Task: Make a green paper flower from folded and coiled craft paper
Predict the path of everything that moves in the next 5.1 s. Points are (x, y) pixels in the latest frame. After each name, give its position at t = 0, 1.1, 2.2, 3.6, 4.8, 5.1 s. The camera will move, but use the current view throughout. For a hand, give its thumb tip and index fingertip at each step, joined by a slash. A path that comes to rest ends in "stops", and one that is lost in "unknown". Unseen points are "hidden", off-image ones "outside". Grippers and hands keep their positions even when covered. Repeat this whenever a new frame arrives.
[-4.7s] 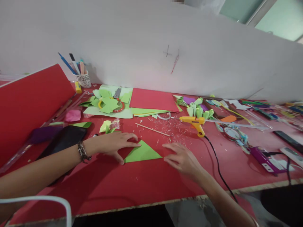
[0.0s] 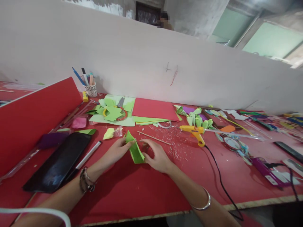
green folded craft paper: (135, 150) (139, 141) (139, 136) (139, 138) (142, 142) (142, 142)
left hand: (134, 141)/(135, 143) (131, 142)/(129, 150) (136, 141)/(134, 137) (139, 146)/(136, 149) (138, 147)/(137, 150) (140, 150)/(139, 149)
right hand: (141, 157)/(139, 141) (157, 146)/(148, 140) (147, 144)/(146, 139) (145, 146)/(144, 148) (143, 151)/(141, 149) (143, 150)/(139, 148)

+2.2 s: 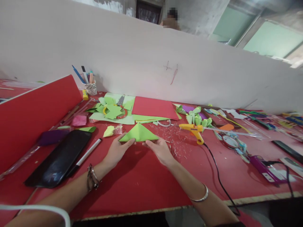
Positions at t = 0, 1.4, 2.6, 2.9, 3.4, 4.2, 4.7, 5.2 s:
green folded craft paper: (139, 134) (138, 136) (141, 139) (142, 140) (141, 141) (140, 141) (140, 149) (141, 143)
left hand: (135, 139)/(133, 135) (138, 144)/(136, 146) (137, 144)/(137, 147) (140, 147)/(139, 147) (139, 148)/(141, 144) (137, 146)/(141, 145) (137, 142)/(143, 151) (142, 147)/(143, 152)
right hand: (147, 141)/(145, 137) (145, 143)/(144, 145) (143, 148)/(140, 146) (142, 147)/(139, 145) (141, 147)/(139, 144) (146, 144)/(143, 140) (142, 149)/(140, 147) (145, 143)/(145, 145)

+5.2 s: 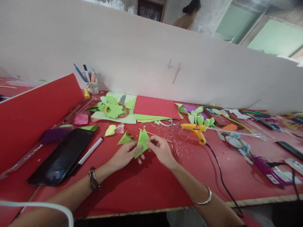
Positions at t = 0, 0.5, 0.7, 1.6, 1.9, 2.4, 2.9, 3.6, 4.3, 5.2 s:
green folded craft paper: (143, 143) (141, 143) (140, 147) (140, 148) (140, 148) (139, 150) (138, 149) (135, 152) (137, 155) (139, 149)
left hand: (144, 146)/(145, 152) (145, 150)/(143, 150) (143, 146)/(143, 152) (142, 146)/(139, 157) (142, 147)/(139, 156) (141, 146)/(137, 156) (140, 146)/(129, 154) (142, 149)/(136, 157) (143, 152)/(140, 164) (141, 146)/(134, 161)
right hand: (147, 143)/(147, 144) (146, 143)/(148, 146) (145, 146)/(146, 147) (144, 146)/(145, 153) (144, 147)/(146, 152) (143, 147)/(144, 154) (144, 146)/(145, 155) (144, 149)/(145, 158) (142, 152)/(143, 161) (141, 151)/(141, 162)

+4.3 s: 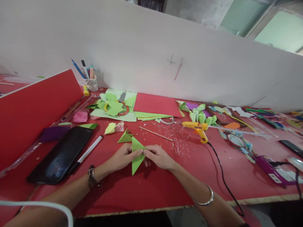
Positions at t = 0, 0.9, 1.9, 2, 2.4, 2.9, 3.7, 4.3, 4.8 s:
green folded craft paper: (137, 154) (139, 148) (141, 153) (142, 151) (141, 152) (142, 142) (140, 148) stops
left hand: (144, 151)/(140, 163) (141, 145)/(134, 159) (139, 145)/(136, 151) (139, 145)/(135, 150) (138, 144)/(135, 151) (140, 142)/(137, 146) (137, 142)/(134, 153) (140, 146)/(135, 154) (142, 147)/(136, 154)
right hand: (142, 151)/(144, 160) (141, 150)/(141, 161) (142, 148)/(148, 154) (143, 146)/(148, 152) (144, 146)/(147, 153) (145, 143)/(144, 142) (146, 147)/(144, 146) (145, 147)/(147, 147) (146, 145)/(147, 145)

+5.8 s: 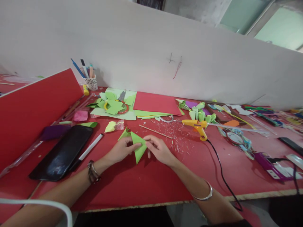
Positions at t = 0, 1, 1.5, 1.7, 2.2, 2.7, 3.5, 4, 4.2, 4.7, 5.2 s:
green folded craft paper: (139, 147) (139, 144) (140, 139) (140, 140) (139, 140) (137, 149) (141, 150) (136, 160) (137, 158) (144, 150) (145, 147)
left hand: (141, 144)/(139, 149) (140, 147)/(141, 154) (141, 144)/(134, 152) (141, 145)/(136, 153) (140, 144)/(136, 153) (138, 140)/(134, 148) (141, 146)/(139, 155) (141, 146)/(134, 155) (139, 142)/(133, 151) (143, 148)/(142, 159) (143, 146)/(139, 158)
right hand: (146, 143)/(143, 144) (144, 143)/(144, 141) (142, 145)/(143, 150) (142, 145)/(143, 152) (141, 148)/(142, 153) (140, 151)/(143, 158) (142, 147)/(145, 160) (139, 153)/(144, 162) (139, 153)/(147, 161) (143, 144)/(147, 155) (144, 144)/(147, 159)

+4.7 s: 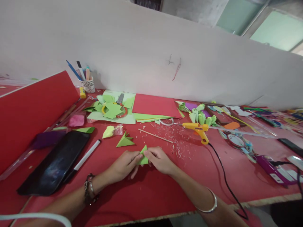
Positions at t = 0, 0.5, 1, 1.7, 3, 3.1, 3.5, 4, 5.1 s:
green folded craft paper: (144, 156) (145, 154) (144, 150) (165, 127) (149, 153) stops
small green folded paper triangle: (125, 141) (125, 141) (125, 141) (125, 141) (126, 143) (125, 141) (127, 138) (130, 133) (130, 133)
small clear plastic bag with yellow contents: (112, 131) (112, 131) (112, 131) (112, 131) (112, 131) (115, 129) (115, 129) (120, 132) (135, 145)
left hand: (144, 155)/(142, 166) (143, 153)/(139, 166) (138, 146)/(131, 158) (133, 143)/(133, 155) (127, 144)/(128, 134) (126, 143)/(129, 138) (130, 139)/(132, 139) (120, 136)/(127, 128) (133, 138)/(143, 130)
right hand: (143, 151)/(148, 162) (144, 150)/(147, 166) (142, 153)/(148, 168) (167, 128)/(166, 136) (161, 140)/(152, 140) (161, 140)/(153, 140) (161, 141)/(153, 141) (158, 140)/(152, 142) (143, 146)/(133, 141)

